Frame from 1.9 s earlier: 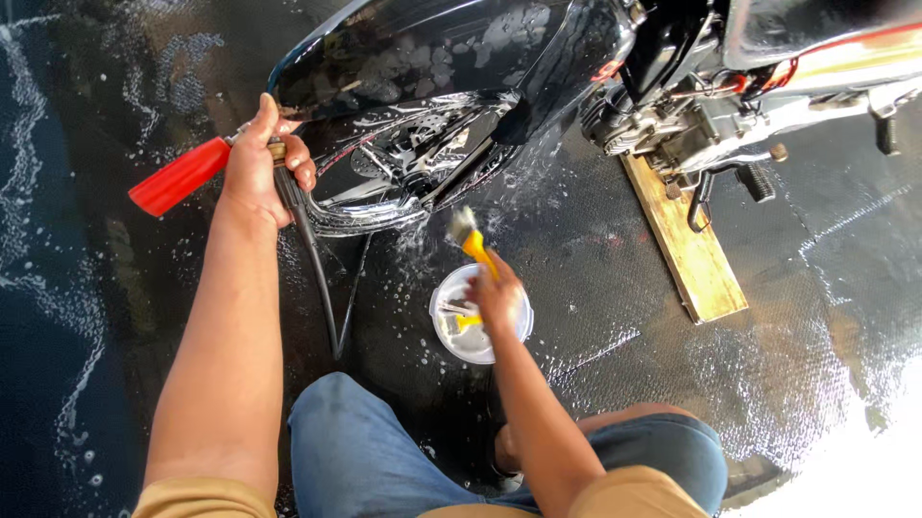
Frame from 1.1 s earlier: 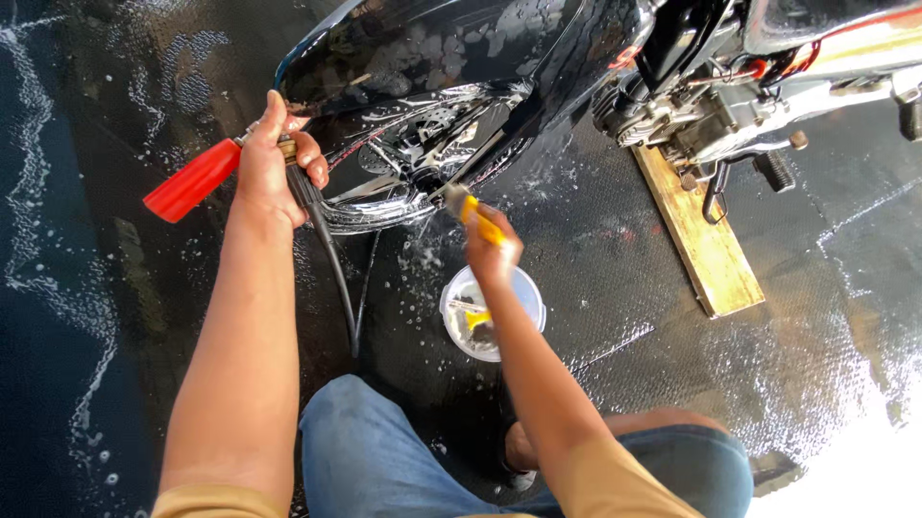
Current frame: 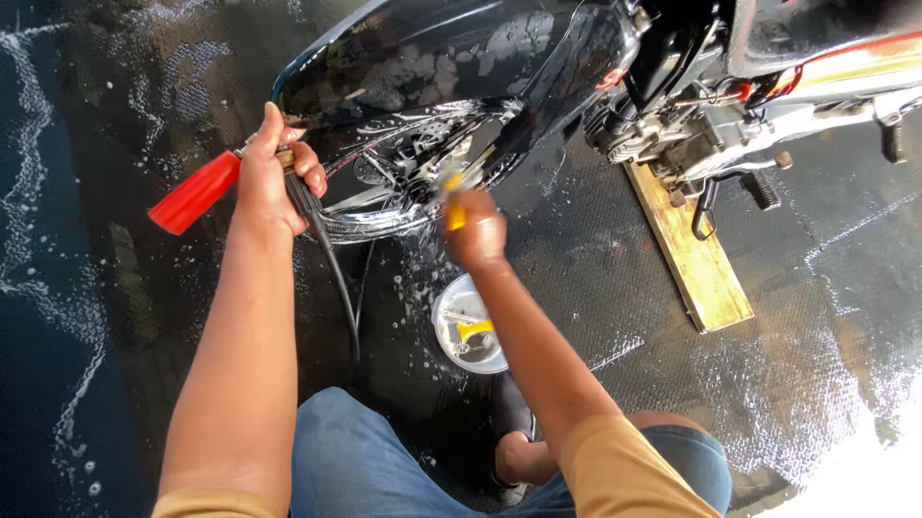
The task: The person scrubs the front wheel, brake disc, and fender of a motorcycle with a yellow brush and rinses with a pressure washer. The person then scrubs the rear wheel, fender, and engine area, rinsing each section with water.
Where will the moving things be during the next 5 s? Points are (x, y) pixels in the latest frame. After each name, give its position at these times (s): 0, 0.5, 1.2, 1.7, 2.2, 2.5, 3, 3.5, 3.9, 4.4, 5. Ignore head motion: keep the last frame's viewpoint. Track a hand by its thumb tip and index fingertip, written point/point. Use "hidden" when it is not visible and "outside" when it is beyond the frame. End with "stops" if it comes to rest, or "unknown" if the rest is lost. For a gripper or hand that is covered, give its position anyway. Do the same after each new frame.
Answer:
red pressure washer spray gun: (241, 157) (237, 155) (236, 160) (235, 158) (234, 155) (223, 151) (220, 151) (218, 152) (240, 168) (206, 196) (263, 236)
yellow-handled brush: (454, 194) (440, 239) (479, 191) (497, 214) (507, 203) (518, 197) (556, 178) (609, 95) (657, 57) (664, 64) (667, 64)
left hand: (262, 104)/(286, 140) (262, 102)/(287, 140) (260, 106)/(285, 140) (259, 105)/(288, 138) (253, 103)/(283, 134) (245, 100)/(279, 131) (244, 98)/(272, 133) (244, 99)/(265, 139) (278, 127)/(312, 139) (254, 157)/(290, 161) (314, 216)/(317, 218)
right hand: (450, 215)/(452, 203) (437, 246)/(436, 237) (465, 219)/(462, 206) (519, 207)/(518, 202) (523, 201)/(524, 197) (543, 196)/(540, 191) (560, 174)/(568, 169) (618, 121)/(611, 101) (659, 78)/(671, 65) (669, 77)/(677, 61) (661, 56)/(664, 48)

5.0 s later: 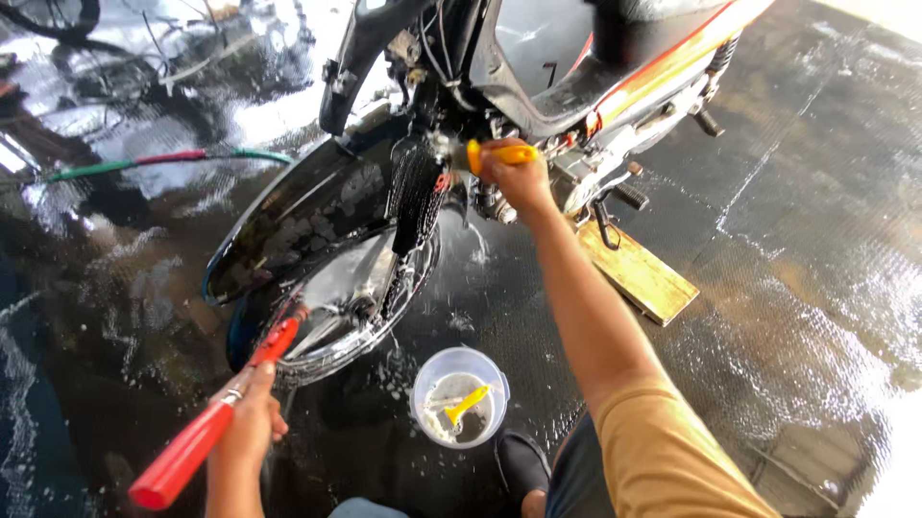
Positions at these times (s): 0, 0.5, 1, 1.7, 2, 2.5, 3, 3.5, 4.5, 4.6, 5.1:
red pressure washer spray gun: (232, 397) (276, 386) (285, 377) (283, 379) (287, 376) (298, 368) (262, 385) (358, 117) (369, 306) (350, 326) (362, 345)
yellow-handled brush: (487, 155) (471, 137) (437, 104) (435, 88) (485, 43) (463, 110) (517, 223) (521, 255) (497, 267) (494, 270) (457, 272)
left hand: (270, 364)/(275, 365) (306, 358)/(294, 349) (312, 347)/(302, 336) (311, 353)/(296, 337) (314, 352)/(297, 338) (328, 342)/(313, 329) (305, 352)/(274, 323) (437, 95)/(398, 75) (396, 290)/(378, 264) (377, 305)/(357, 282) (387, 327)/(376, 306)
right hand: (480, 152)/(480, 147) (460, 153)/(457, 144) (437, 133)/(425, 119) (432, 107)/(428, 94) (469, 65)/(467, 54) (460, 131)/(455, 112) (510, 223)/(511, 213) (513, 258)/(516, 247) (489, 270)/(493, 264) (481, 270)/(487, 262) (447, 275)/(454, 268)

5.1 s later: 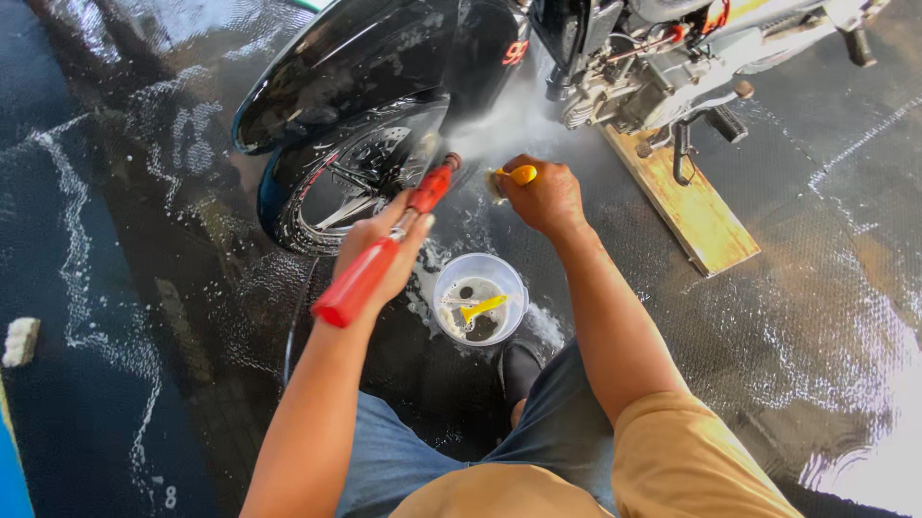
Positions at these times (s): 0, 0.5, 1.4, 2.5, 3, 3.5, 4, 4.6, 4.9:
red pressure washer spray gun: (395, 237) (349, 283) (289, 290) (373, 294) (323, 295) (391, 281) (390, 302) (248, 241) (295, 213)
yellow-handled brush: (511, 177) (523, 182) (509, 185) (499, 188) (481, 190) (507, 192) (485, 188) (463, 195) (481, 201)
left hand: (424, 224)/(416, 197) (364, 266)/(344, 263) (316, 256)/(294, 228) (390, 259)/(362, 229) (335, 274)/(311, 265) (404, 265)/(388, 269) (419, 263)/(391, 229) (231, 213)/(287, 193) (274, 188)/(332, 170)
right hand: (499, 178)/(509, 171) (506, 188)/(519, 177) (492, 187)/(503, 181) (487, 190)/(496, 181) (469, 193)/(479, 183) (494, 195)/(503, 187) (471, 177)/(469, 152) (443, 198)/(436, 177) (463, 205)/(459, 183)

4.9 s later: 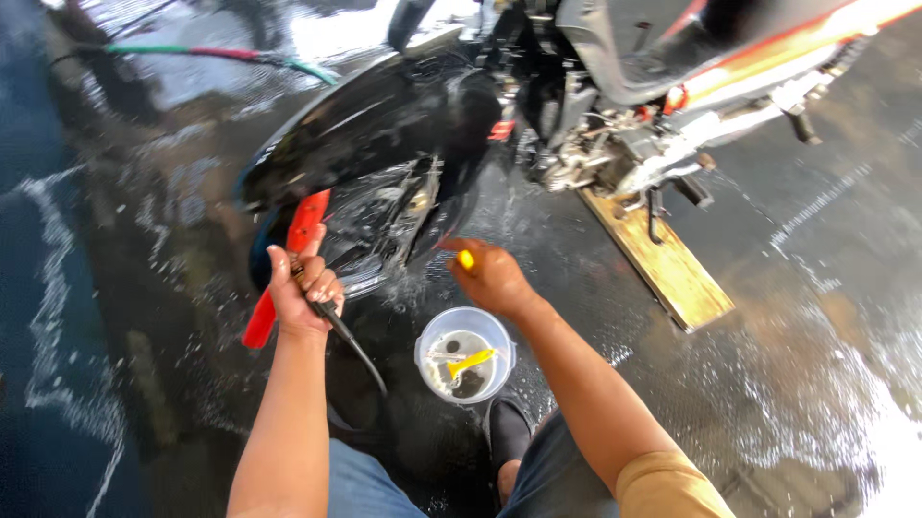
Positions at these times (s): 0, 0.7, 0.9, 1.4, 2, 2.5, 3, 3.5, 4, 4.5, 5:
red pressure washer spray gun: (285, 270) (317, 249) (308, 271) (456, 288) (536, 318) (526, 303) (556, 287) (571, 271) (584, 267) (553, 268) (553, 262)
yellow-handled brush: (465, 260) (467, 295) (461, 297) (501, 326) (514, 366) (506, 347) (599, 296) (623, 297) (636, 308) (604, 289) (632, 275)
small translucent plastic bucket: (464, 355) (464, 355) (464, 355) (464, 355) (464, 355) (471, 363) (576, 304) (615, 297) stops
left hand: (267, 247)/(323, 230) (308, 224)/(363, 220) (329, 246)/(359, 251) (484, 276)/(479, 251) (552, 309)/(538, 300) (548, 290)/(533, 266) (576, 273)/(556, 248) (591, 260)/(566, 238) (598, 259)/(573, 253) (565, 263)/(542, 262) (568, 257)/(545, 257)
right hand: (449, 264)/(444, 244) (455, 306)/(459, 285) (450, 313)/(464, 301) (490, 330)/(506, 328) (503, 362)/(514, 359) (497, 347)/(510, 345) (591, 291)/(603, 289) (622, 285)/(641, 281) (645, 280)/(663, 286) (592, 280)/(595, 286) (620, 262)/(621, 267)

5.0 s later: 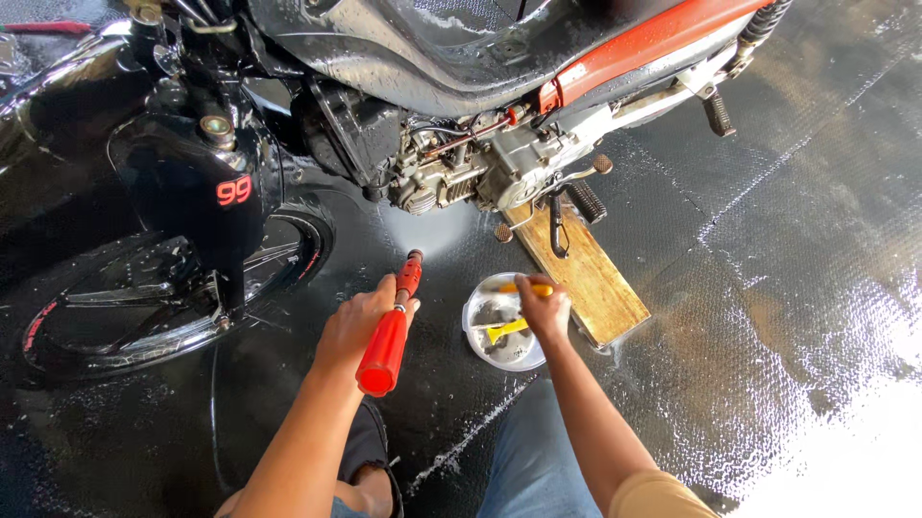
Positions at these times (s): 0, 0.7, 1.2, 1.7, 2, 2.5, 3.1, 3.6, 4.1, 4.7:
red pressure washer spray gun: (398, 309) (390, 299) (383, 301) (391, 305) (384, 300) (359, 306) (284, 265) (256, 270) stops
yellow-handled brush: (530, 289) (473, 183) (463, 176) (448, 204) (458, 209) (441, 207) (461, 193) (457, 202) (441, 217) (453, 201)
left hand: (414, 304)/(391, 300) (410, 293)/(386, 289) (400, 293)/(379, 297) (409, 300)/(389, 298) (405, 293)/(388, 286) (363, 296)/(329, 268) (311, 240)/(298, 219) (289, 234)/(297, 232) (285, 231)/(299, 219) (284, 235)/(300, 222)
right hand: (516, 276)/(520, 278) (460, 181)/(458, 178) (463, 166)/(460, 167) (452, 204)/(454, 194) (447, 221)/(449, 211) (438, 215)/(440, 203) (451, 196)/(455, 187) (454, 205)/(457, 193) (439, 228)/(441, 215) (452, 209)/(451, 199)

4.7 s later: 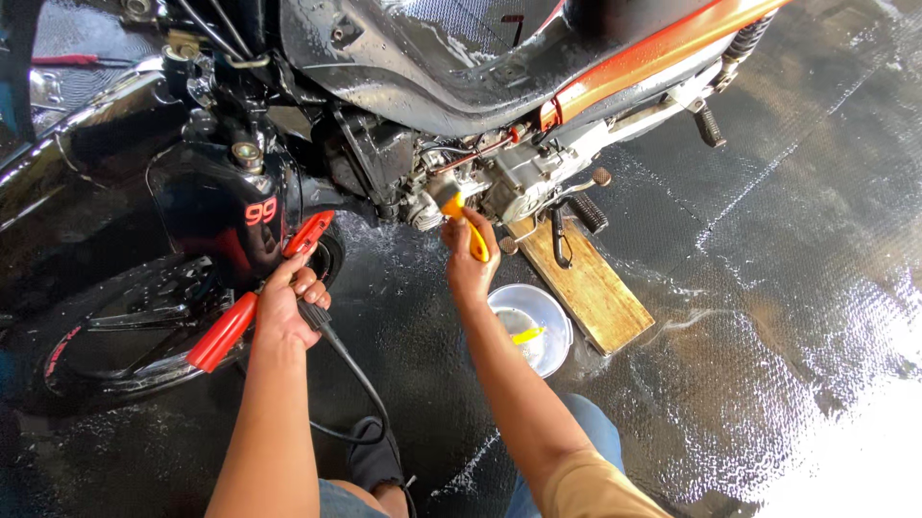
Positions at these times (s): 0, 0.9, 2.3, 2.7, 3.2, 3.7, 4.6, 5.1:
yellow-handled brush: (460, 216) (440, 186) (478, 173) (460, 168) (538, 314) (507, 268) (443, 207) (446, 222)
left hand: (299, 254)/(313, 241) (293, 243)/(308, 237) (301, 237)/(314, 228) (303, 235)/(315, 228) (301, 237)/(315, 230) (294, 240)/(312, 231) (300, 234)/(313, 231) (299, 233)/(314, 226)
right hand: (460, 224)/(458, 214) (438, 189)/(437, 178) (481, 165)/(468, 166) (474, 160)/(471, 162) (527, 304)/(531, 304) (496, 264)/(505, 267) (444, 200)/(443, 198) (450, 218)/(449, 219)

